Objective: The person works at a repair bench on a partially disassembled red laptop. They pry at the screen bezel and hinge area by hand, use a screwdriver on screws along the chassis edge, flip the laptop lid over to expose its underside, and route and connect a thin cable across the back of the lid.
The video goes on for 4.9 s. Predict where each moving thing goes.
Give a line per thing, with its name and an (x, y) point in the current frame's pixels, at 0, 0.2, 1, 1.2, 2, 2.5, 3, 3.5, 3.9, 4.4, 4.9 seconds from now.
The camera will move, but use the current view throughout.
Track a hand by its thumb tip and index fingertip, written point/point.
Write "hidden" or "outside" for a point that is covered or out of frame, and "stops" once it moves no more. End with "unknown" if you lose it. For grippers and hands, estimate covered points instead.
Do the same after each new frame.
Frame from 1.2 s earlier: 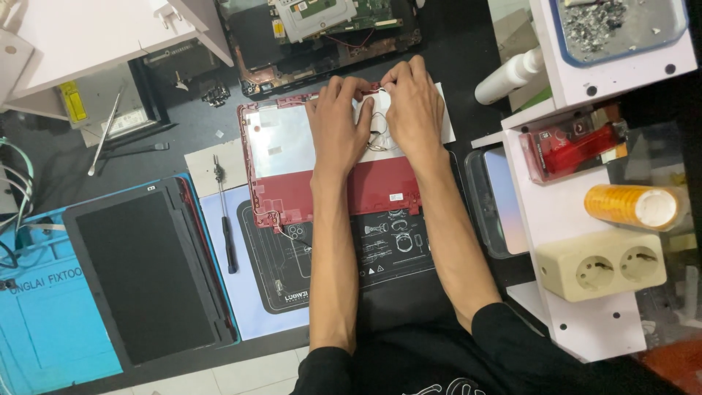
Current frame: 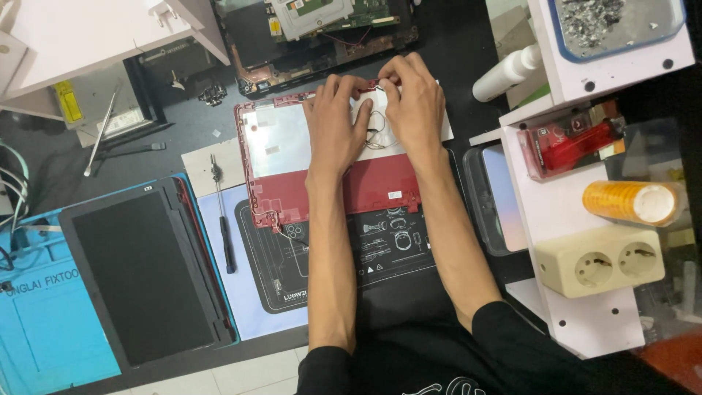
thin gray display cable: (375, 122) (374, 122) (372, 122) (371, 122) (367, 118) (366, 117) stops
left hand: (370, 103)/(365, 87) (370, 104)/(363, 87) (369, 104)/(361, 87) (360, 101)/(354, 84) (311, 89)/(312, 83) (316, 91)/(317, 87) stops
right hand: (384, 81)/(386, 75) (380, 89)/(380, 79) (380, 88)/(383, 81) (381, 85)/(384, 78) (374, 87)/(375, 82) (385, 86)/(391, 84) (382, 82)/(388, 82) (383, 83)/(385, 84) (379, 79)/(383, 84) (378, 90)/(382, 90) (368, 89)/(366, 77)

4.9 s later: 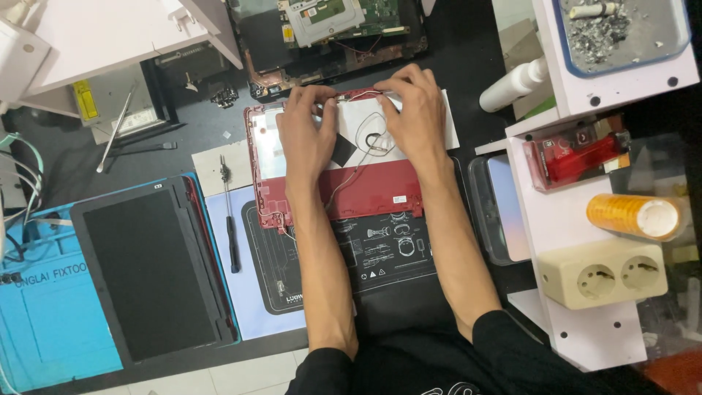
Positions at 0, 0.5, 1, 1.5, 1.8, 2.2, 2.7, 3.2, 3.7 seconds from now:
thin gray display cable: (373, 123) (371, 125) (371, 124) (365, 123) (366, 124) (365, 122) (363, 122) (363, 123) (359, 127)
left hand: (333, 102)/(333, 97) (332, 102)/(333, 97) (331, 103)/(333, 98) (333, 103)/(333, 96) (334, 105)/(334, 96) (335, 107)/(335, 96) (335, 106)/(334, 97) (335, 106)/(334, 95) (282, 115)/(285, 104)
right hand: (380, 99)/(378, 87) (377, 99)/(378, 95) (379, 98)/(379, 95) (373, 93)/(376, 90) (371, 95)/(374, 91) (369, 92)/(372, 85) (370, 92)/(370, 89) (367, 96)/(365, 93) (364, 95)/(363, 83)

